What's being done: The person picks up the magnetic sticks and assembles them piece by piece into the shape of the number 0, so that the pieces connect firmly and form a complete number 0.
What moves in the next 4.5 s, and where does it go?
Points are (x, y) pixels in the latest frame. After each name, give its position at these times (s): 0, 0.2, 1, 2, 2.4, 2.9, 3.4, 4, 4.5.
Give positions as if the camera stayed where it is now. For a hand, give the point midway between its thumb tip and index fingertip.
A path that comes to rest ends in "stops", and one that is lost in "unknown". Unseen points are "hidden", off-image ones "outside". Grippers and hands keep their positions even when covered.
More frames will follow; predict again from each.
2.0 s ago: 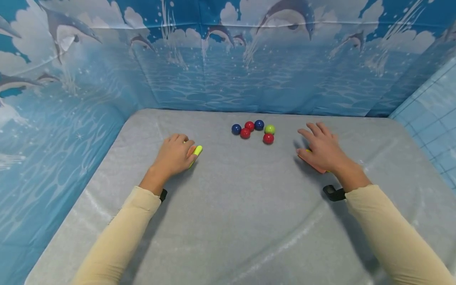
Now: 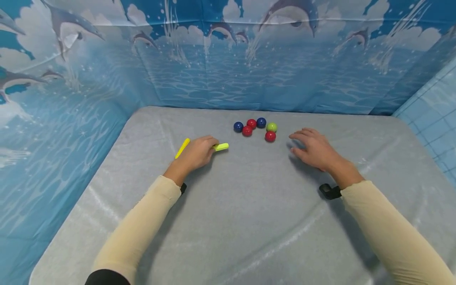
neon yellow-green magnetic stick: (217, 148) (226, 147) (255, 145) (257, 148) (256, 148) (256, 147) (255, 145) (250, 140) (253, 140)
left hand: (223, 148) (233, 147) (259, 145) (257, 147) (257, 147) (258, 147) (257, 145) (252, 140) (254, 140)
right hand: (298, 143) (297, 145) (290, 144) (278, 136) (281, 138) (281, 139) stops

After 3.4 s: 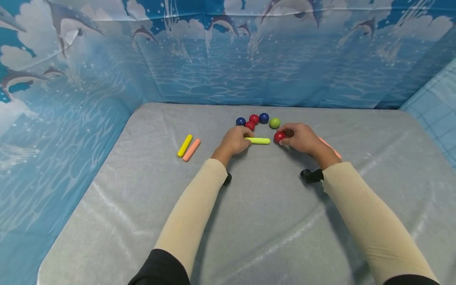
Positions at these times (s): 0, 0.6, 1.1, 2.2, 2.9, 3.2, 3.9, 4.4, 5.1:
dark blue magnetic ball: (241, 122) (241, 122) (241, 122) (241, 122) (241, 122) (241, 122) (241, 124) (240, 126) (233, 130)
left hand: (259, 141) (254, 136) (257, 135) (262, 135) (255, 131) (240, 123) (249, 125) (249, 126) (240, 130)

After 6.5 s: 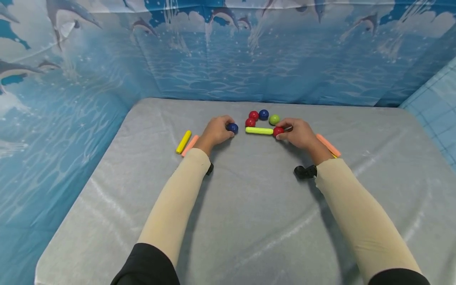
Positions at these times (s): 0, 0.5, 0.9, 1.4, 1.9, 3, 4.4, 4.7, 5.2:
peach magnetic stick: (190, 146) (190, 146) (190, 146) (190, 146) (190, 146) (190, 146) (200, 148) (202, 150) (216, 150)
left hand: (241, 129) (244, 128) (247, 128) (249, 129) (249, 129) (220, 126) (210, 142) (214, 143) (227, 143)

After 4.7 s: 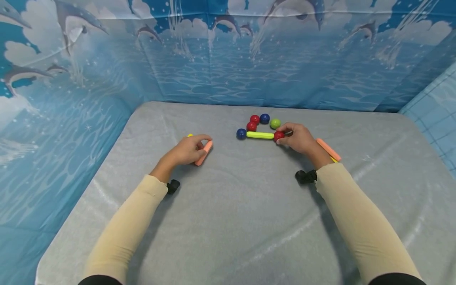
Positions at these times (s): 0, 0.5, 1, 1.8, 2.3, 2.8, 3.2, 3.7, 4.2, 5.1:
peach magnetic stick: (204, 153) (218, 153) (231, 148) (239, 148) stops
left hand: (215, 146) (229, 146) (241, 141) (247, 141) (247, 141) (247, 143) (246, 143) (246, 145) (246, 145) (252, 125)

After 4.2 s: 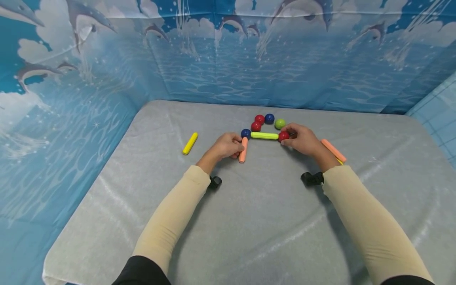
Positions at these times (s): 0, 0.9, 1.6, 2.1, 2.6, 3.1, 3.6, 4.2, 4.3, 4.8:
red magnetic ball: (256, 127) (256, 127) (256, 125) (254, 124) (238, 124) (225, 131) (222, 136) stops
left hand: (251, 145) (257, 125) (261, 125) (261, 122) (246, 123) (233, 130) (230, 136) (230, 137) (230, 137) (230, 134)
right hand: (289, 136) (289, 137) (288, 138) (288, 138) (288, 138) (287, 138) (271, 132) (250, 145) (249, 145) (248, 150)

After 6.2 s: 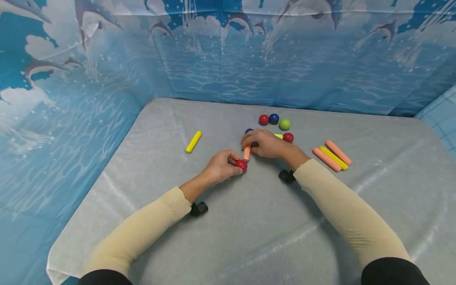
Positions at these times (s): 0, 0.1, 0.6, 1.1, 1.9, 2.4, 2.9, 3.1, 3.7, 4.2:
left hand: (248, 167) (248, 166) (251, 167) (251, 166) (251, 167) (246, 161) (240, 156) (240, 155) (239, 150) (236, 149)
right hand: (253, 150) (253, 149) (253, 149) (253, 149) (255, 149) (283, 148) (304, 152) (310, 154) stops

